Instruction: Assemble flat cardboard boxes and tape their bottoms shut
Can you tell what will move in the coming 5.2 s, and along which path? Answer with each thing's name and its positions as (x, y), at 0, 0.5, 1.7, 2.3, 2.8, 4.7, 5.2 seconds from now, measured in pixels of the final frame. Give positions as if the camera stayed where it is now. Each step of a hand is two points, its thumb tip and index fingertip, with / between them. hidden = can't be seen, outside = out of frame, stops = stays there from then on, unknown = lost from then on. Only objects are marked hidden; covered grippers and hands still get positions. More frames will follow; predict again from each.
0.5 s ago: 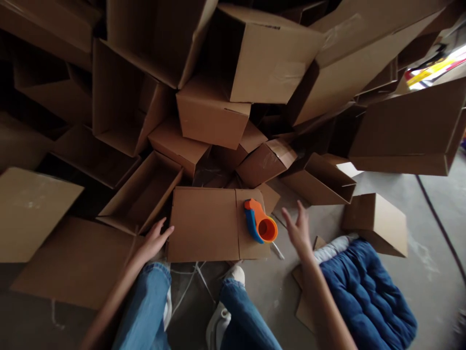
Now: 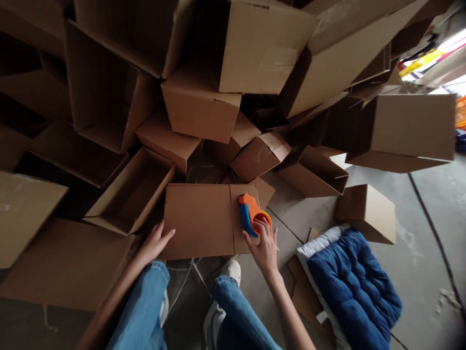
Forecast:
folding brown cardboard box: (210, 221) (209, 220) (215, 220) (212, 220) (218, 223) (216, 205) (211, 207)
orange and blue tape dispenser: (254, 216) (257, 213) (268, 200) stops
right hand: (245, 231)/(250, 225) (256, 228)/(254, 224) (262, 220)/(259, 215) (267, 223)/(267, 218) (273, 230)/(273, 218) (281, 199)/(273, 206) (281, 201)/(272, 208)

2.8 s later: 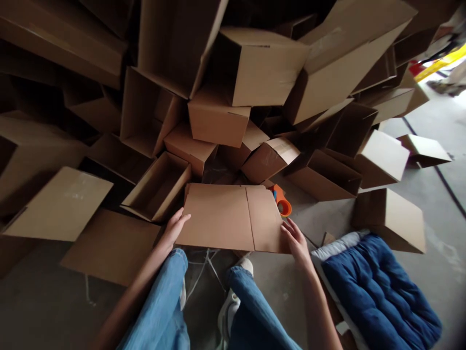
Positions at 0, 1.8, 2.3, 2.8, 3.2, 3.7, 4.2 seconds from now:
folding brown cardboard box: (232, 218) (231, 198) (226, 199) (221, 219) (226, 215) (228, 209) (229, 210)
right hand: (282, 225)/(284, 216) (286, 192)/(280, 199) (287, 193)/(280, 200) (288, 223)/(280, 217) (289, 220)/(279, 212) (280, 212)/(285, 205) (278, 210)/(295, 202)

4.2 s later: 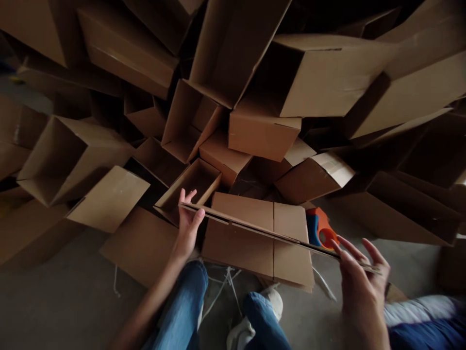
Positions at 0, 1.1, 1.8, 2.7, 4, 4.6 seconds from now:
left hand: (201, 207)/(185, 187) (209, 214)/(205, 186) (222, 201)/(218, 176) (243, 210)/(224, 179) (237, 208)/(226, 196) (235, 209)/(224, 196)
right hand: (337, 248)/(360, 241) (361, 257)/(322, 242) (340, 243)/(329, 212) (325, 242)/(309, 203) (300, 231)/(311, 206) (297, 273)/(304, 254)

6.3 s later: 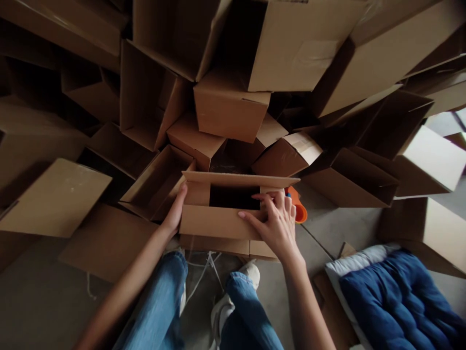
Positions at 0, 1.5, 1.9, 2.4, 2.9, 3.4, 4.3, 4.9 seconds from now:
folding brown cardboard box: (234, 209) (229, 214) (227, 216) (232, 213) (234, 211) (236, 211) (231, 210) (232, 211)
left hand: (186, 182)/(195, 179) (199, 209)/(192, 179) (200, 207)/(193, 176) (199, 210)/(194, 179) (196, 204)/(190, 178) (196, 203)/(199, 194) stops
right hand: (239, 210)/(253, 197) (225, 228)/(232, 191) (230, 227)/(233, 194) (235, 233)/(234, 204) (244, 227)/(231, 207) (249, 226)/(233, 207) (251, 210)/(253, 186) (249, 209)/(252, 186)

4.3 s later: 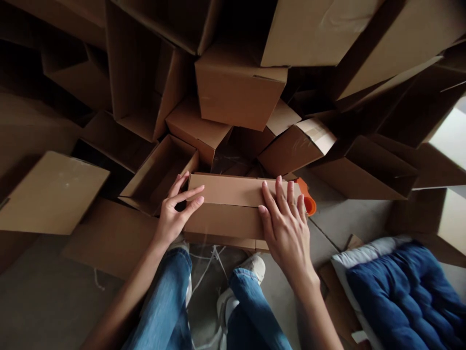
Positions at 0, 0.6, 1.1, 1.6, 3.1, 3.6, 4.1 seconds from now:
left hand: (203, 197)/(203, 186) (204, 198)/(203, 186) (204, 198)/(204, 186) (202, 199)/(204, 187) (206, 196)/(192, 175) (210, 196)/(196, 173) (209, 196)/(197, 175)
right hand: (263, 207)/(265, 180) (259, 205)/(263, 179) (261, 206)/(262, 181) (300, 205)/(306, 183) (283, 202)/(290, 180) unknown

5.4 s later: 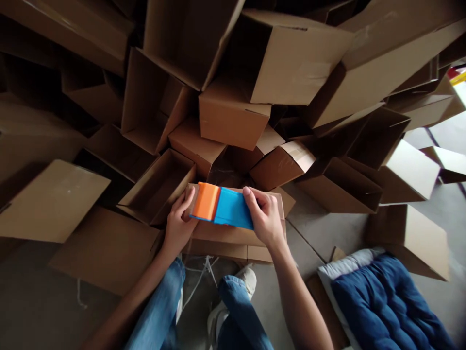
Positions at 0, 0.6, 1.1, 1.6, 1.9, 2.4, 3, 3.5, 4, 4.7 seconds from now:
folding brown cardboard box: (234, 222) (226, 217) stops
orange and blue tape dispenser: (224, 206) (223, 229) (224, 231) (225, 232) (225, 232) (225, 232) (225, 232) (218, 227) (245, 223) (257, 220)
left hand: (200, 210)/(195, 191) (181, 208)/(197, 223) (194, 214)/(197, 235) (199, 215)/(196, 238) (199, 214)/(195, 238) (200, 214)/(199, 234) (200, 213)/(195, 236) (190, 204)/(178, 225) (157, 197)/(147, 213) (157, 203)/(148, 217)
right hand: (243, 185)/(257, 211) (244, 202)/(257, 226) (245, 204)/(255, 229) (246, 204)/(256, 230) (247, 205)/(255, 230) (247, 205)/(256, 230) (241, 219)/(248, 229) (223, 255)/(223, 207) (250, 244)/(250, 200) (261, 237)/(257, 202)

